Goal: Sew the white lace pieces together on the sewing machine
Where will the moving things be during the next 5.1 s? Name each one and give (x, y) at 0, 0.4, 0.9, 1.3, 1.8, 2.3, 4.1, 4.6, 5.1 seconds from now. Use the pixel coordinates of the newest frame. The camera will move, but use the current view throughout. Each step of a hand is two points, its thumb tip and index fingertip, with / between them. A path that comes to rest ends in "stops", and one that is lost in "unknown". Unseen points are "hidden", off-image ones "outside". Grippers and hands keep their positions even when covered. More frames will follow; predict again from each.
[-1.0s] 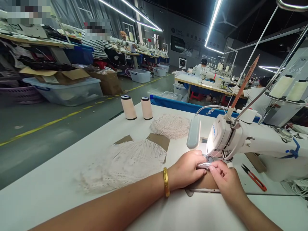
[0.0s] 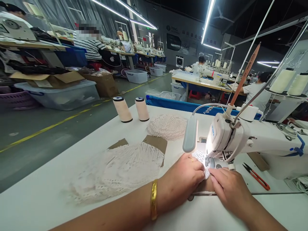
white lace piece: (201, 160) (202, 164) (200, 155) (203, 155) (214, 182) (211, 173) (204, 149) (188, 135) (173, 122)
left hand: (202, 175)/(199, 185) (201, 180)/(203, 189) (202, 171)/(203, 180) (203, 170)/(202, 174) (199, 168)/(198, 174) (202, 178)/(204, 186) (207, 148)/(204, 148) unknown
right hand: (216, 177)/(208, 175) (217, 180)/(208, 179) (217, 174)/(208, 174) (215, 174)/(207, 173) (224, 168)/(225, 176) (219, 182)/(212, 187) (216, 174)/(207, 169) (216, 177)/(206, 177) (216, 179)/(207, 180)

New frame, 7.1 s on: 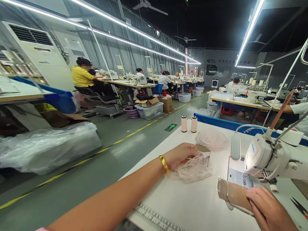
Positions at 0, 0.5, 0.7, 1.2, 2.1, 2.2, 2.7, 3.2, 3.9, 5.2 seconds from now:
white lace piece: (193, 168) (233, 192) (247, 218) (238, 221) (245, 220) (245, 220) (244, 219) (243, 222) (246, 210) (244, 197)
left hand: (200, 156)/(196, 157) (233, 177)/(243, 183) (255, 229)/outside (237, 194)/(235, 194) (248, 195)/(240, 196) (248, 196)/(239, 196) (251, 196)/(246, 200) (239, 191)/(239, 191) (243, 193)/(241, 197) (234, 205)/(233, 203)
right hand: (252, 200)/(245, 200) (245, 209)/(231, 198) (243, 205)/(239, 209) (249, 212)/(242, 190) (250, 193)/(251, 202) (250, 193)/(251, 202) (252, 193)/(254, 203) (250, 190)/(251, 198) (252, 193)/(247, 198) (245, 226)/(250, 211)

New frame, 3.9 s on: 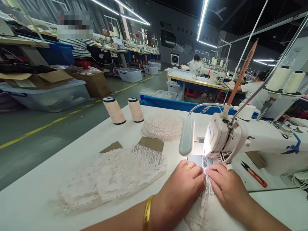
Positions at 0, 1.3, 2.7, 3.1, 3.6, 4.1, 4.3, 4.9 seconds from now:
white lace piece: (206, 196) (204, 185) (206, 173) (206, 172) (206, 174) (206, 168) (206, 166) (207, 168)
left hand: (204, 180)/(201, 186) (193, 199)/(192, 200) (211, 183)/(201, 185) (210, 177)/(205, 184) (204, 189)/(200, 203) (203, 178)/(204, 191) (203, 175)/(203, 184) (205, 183)/(203, 191)
right hand: (212, 177)/(208, 183) (205, 216)/(210, 198) (215, 171)/(215, 179) (215, 171)/(215, 178) (211, 191)/(217, 198) (211, 180)/(215, 188) (212, 176)/(213, 181) (216, 183)/(211, 191)

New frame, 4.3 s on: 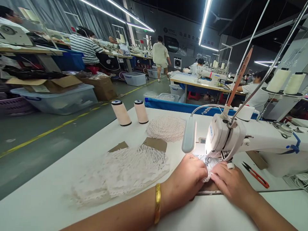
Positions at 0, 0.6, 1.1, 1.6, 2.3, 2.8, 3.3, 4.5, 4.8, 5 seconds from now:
white lace piece: (208, 166) (209, 168) (206, 164) (204, 161) (204, 157) (204, 170) (207, 189) (206, 168) (207, 167) (205, 163)
left hand: (204, 175)/(205, 183) (207, 182)/(205, 190) (202, 178)/(198, 189) (200, 179)/(205, 186) (203, 165)/(204, 172) (207, 182)/(194, 186) (202, 182)/(201, 189) (203, 189)/(202, 200) (202, 184)/(201, 198) (199, 181)/(199, 191)
right hand: (213, 176)/(215, 181) (217, 182)/(213, 191) (220, 183)/(209, 186) (219, 180)/(208, 180) (220, 175)/(207, 166) (216, 181)/(204, 175) (221, 182)/(211, 183) (219, 186)/(208, 189) (219, 185)/(209, 188) (219, 181)/(208, 182)

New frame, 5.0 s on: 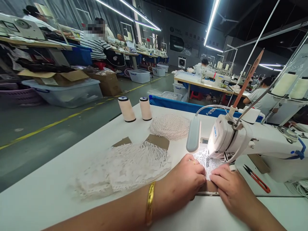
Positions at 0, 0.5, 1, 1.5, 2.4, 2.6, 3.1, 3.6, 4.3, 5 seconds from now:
white lace piece: (206, 163) (204, 154) (203, 153) (187, 202) (205, 206) (205, 205) (207, 207) (211, 208) (216, 210) (212, 188)
left hand: (200, 181)/(199, 191) (204, 167)/(204, 174) (200, 177)/(199, 165) (187, 177)/(185, 172) (200, 175)/(208, 181) (201, 174)/(210, 177) (206, 175)/(212, 179) (208, 177)/(213, 185) (205, 178)/(203, 187) (205, 181)/(206, 181)
right hand: (220, 183)/(208, 183) (223, 176)/(210, 165) (220, 178)/(207, 171) (209, 204)/(199, 206) (213, 182)/(213, 189) (215, 182)/(215, 190) (215, 182)/(214, 189) (219, 188)/(215, 189) (213, 174)/(214, 178) (217, 177)/(206, 176)

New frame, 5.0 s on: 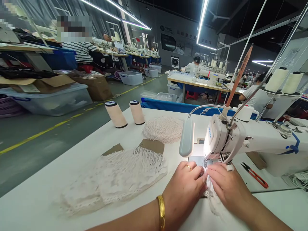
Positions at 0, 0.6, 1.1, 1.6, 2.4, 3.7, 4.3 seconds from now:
white lace piece: (211, 189) (212, 185) (209, 171) (211, 168) (211, 166) (201, 160) (202, 169)
left hand: (204, 183)/(205, 183) (204, 180)/(205, 181) (198, 177)/(208, 178) (205, 178)/(205, 185) (202, 182)/(208, 184) (196, 174)/(190, 178) (204, 181)/(201, 191)
right hand: (215, 177)/(204, 177) (216, 174)/(206, 171) (214, 181)/(210, 186) (210, 189)/(212, 194) (212, 188)/(206, 189) (215, 180)/(205, 175) (217, 182)/(206, 184)

